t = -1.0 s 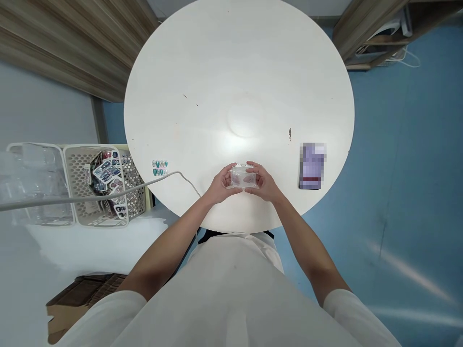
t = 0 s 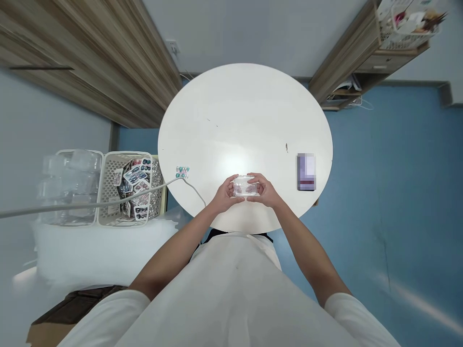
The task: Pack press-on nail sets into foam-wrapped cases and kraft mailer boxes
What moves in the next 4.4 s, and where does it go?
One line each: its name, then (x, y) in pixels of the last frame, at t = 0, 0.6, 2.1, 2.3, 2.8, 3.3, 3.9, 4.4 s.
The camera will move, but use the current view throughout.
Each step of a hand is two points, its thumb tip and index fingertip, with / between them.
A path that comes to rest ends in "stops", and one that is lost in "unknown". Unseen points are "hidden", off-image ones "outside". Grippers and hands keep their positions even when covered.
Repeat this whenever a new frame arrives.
clear plastic hinged case: (246, 186) (232, 200) (233, 190) (236, 193) (239, 190) (241, 188) (243, 187) (243, 184)
left hand: (245, 200)/(239, 176) (231, 216)/(228, 188) (225, 204)/(225, 190) (227, 204)/(227, 193) (232, 203)/(231, 192) (235, 205)/(236, 198) (237, 204)/(238, 193) (193, 193)/(187, 183)
right hand: (249, 202)/(249, 184) (233, 205)/(236, 193) (239, 201)/(243, 192) (243, 201)/(245, 196) (246, 200)/(248, 193) (249, 204)/(249, 194) (252, 203)/(251, 192) (215, 197)/(212, 186)

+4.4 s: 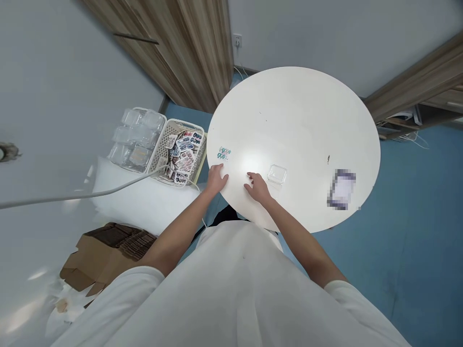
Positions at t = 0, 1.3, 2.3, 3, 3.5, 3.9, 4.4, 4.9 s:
clear plastic hinged case: (275, 180) (275, 180) (275, 180) (272, 183) (268, 191) (263, 200) (264, 207) (265, 211)
teal press-on nail set card: (224, 153) (235, 165) (272, 189) (270, 190) (265, 198) (259, 207) (260, 214) (264, 213)
left hand: (227, 175)/(224, 165) (230, 172)/(233, 156) (264, 196)/(269, 182) (265, 192)/(262, 186) (259, 192)/(258, 189) (252, 202)/(253, 196) (254, 206)/(257, 201) (257, 204)/(261, 201)
right hand: (247, 185)/(247, 174) (240, 174)/(244, 156) (273, 198)/(277, 183) (274, 196)/(277, 185) (274, 201)/(275, 192) (275, 200)/(272, 195) (278, 206)/(275, 195) (277, 216)/(277, 205)

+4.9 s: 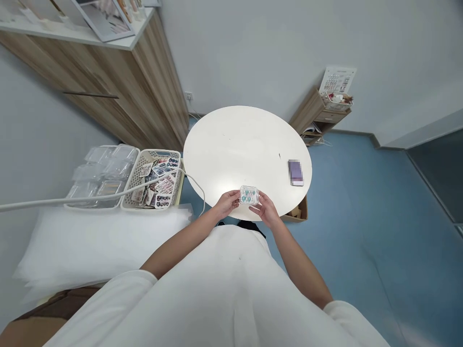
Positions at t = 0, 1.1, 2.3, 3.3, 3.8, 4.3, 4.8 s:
clear plastic hinged case: (249, 196) (267, 184) (200, 173) (197, 167) stops
teal press-on nail set card: (249, 197) (266, 185) (200, 174) (196, 167) stops
left hand: (242, 192)/(243, 192) (262, 188)/(258, 186) (199, 179)/(194, 176) (198, 177)/(189, 170) (199, 200)/(192, 194) (173, 227)/(169, 222) (154, 238)/(150, 236)
right hand: (259, 195)/(256, 190) (273, 188)/(273, 185) (205, 179)/(208, 172) (201, 180)/(208, 169) (215, 197)/(214, 187) (189, 217)/(188, 214) (153, 239)/(152, 228)

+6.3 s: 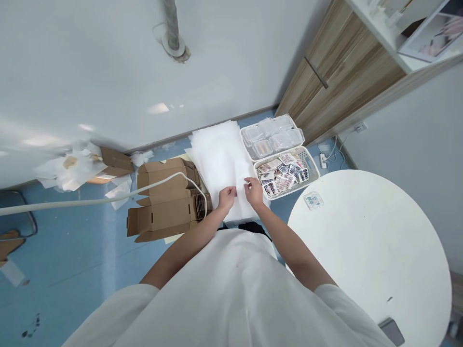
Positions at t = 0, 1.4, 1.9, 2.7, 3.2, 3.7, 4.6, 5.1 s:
clear plastic hinged case: (313, 200) (313, 200) (313, 200) (313, 200) (313, 200) (313, 200) (312, 202) (326, 251)
teal press-on nail set card: (313, 200) (313, 200) (313, 200) (313, 200) (313, 200) (313, 200) (314, 204) (331, 255)
white foam wrap sheet: (226, 169) (276, 209) (315, 245) (336, 256) (334, 260) stops
left hand: (236, 189)/(238, 190) (277, 217)/(261, 198) (316, 256)/(319, 234) (312, 267)/(322, 252) (307, 265)/(314, 255) (308, 263)/(315, 252) (303, 205)/(306, 198) (313, 249)/(320, 245)
right hand: (246, 185)/(244, 179) (320, 237)/(317, 224) (344, 281)/(350, 273) (323, 281)/(336, 273) (323, 290)/(325, 277) (327, 289)/(330, 277) (305, 218)/(313, 208) (324, 272)/(327, 262)

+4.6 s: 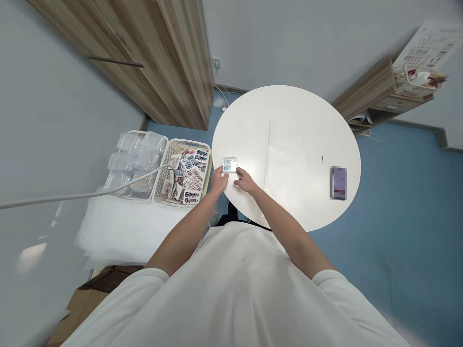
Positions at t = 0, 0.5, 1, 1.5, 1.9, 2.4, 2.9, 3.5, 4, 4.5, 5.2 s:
clear plastic hinged case: (229, 165) (270, 181) (286, 189) (278, 189) (278, 189) (278, 189) (278, 189) (278, 189) (273, 192) hidden hidden
teal press-on nail set card: (229, 166) (272, 183) (292, 192) (288, 191) (285, 191) (280, 191) (280, 191) hidden hidden hidden hidden
white foam wrap sheet: (284, 178) (284, 178) (284, 178) (284, 178) (284, 178) (275, 181) (278, 183) (274, 182) (274, 184) (275, 185) (273, 190)
left hand: (226, 174)/(224, 166) (262, 192)/(264, 183) (284, 203)/(282, 191) (282, 209)/(279, 193) (273, 207)/(273, 191) (265, 217)/(265, 202) (271, 211)/(272, 197) (262, 185)/(261, 182) (265, 188)/(273, 187) (271, 200)/(275, 191) (267, 202)/(268, 200)
right hand: (235, 183)/(234, 168) (280, 197)/(276, 187) (298, 204)/(293, 194) (300, 208)/(300, 196) (291, 210)/(294, 195) (285, 213)/(282, 213) (292, 200)/(291, 202) (290, 190)/(290, 183) (287, 193)/(278, 191) (278, 202)/(278, 193) (280, 201)/(280, 202)

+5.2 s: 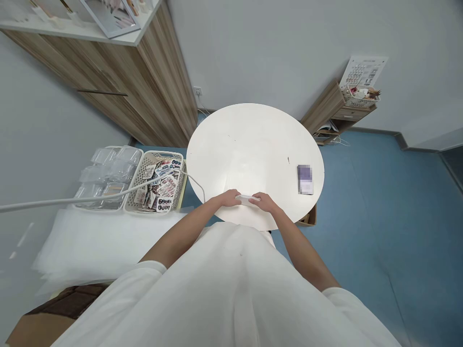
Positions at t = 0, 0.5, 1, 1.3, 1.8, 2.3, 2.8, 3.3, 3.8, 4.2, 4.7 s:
left hand: (239, 202)/(241, 201) (228, 194)/(226, 196) (241, 203)/(244, 188) (241, 206)/(244, 194) (236, 194)/(233, 195) (227, 191)/(225, 190) (239, 203)/(244, 192) (241, 201)/(241, 197) (228, 191)/(225, 193) (242, 201)/(246, 193) (248, 216)/(255, 205)
right hand: (250, 200)/(252, 202) (258, 195)/(259, 195) (249, 206)/(250, 192) (250, 207)/(250, 196) (256, 196)/(256, 198) (258, 195)/(260, 194) (249, 207)/(248, 197) (253, 204)/(254, 202) (259, 194)/(261, 198) (257, 196)/(267, 190) (261, 202)/(263, 202)

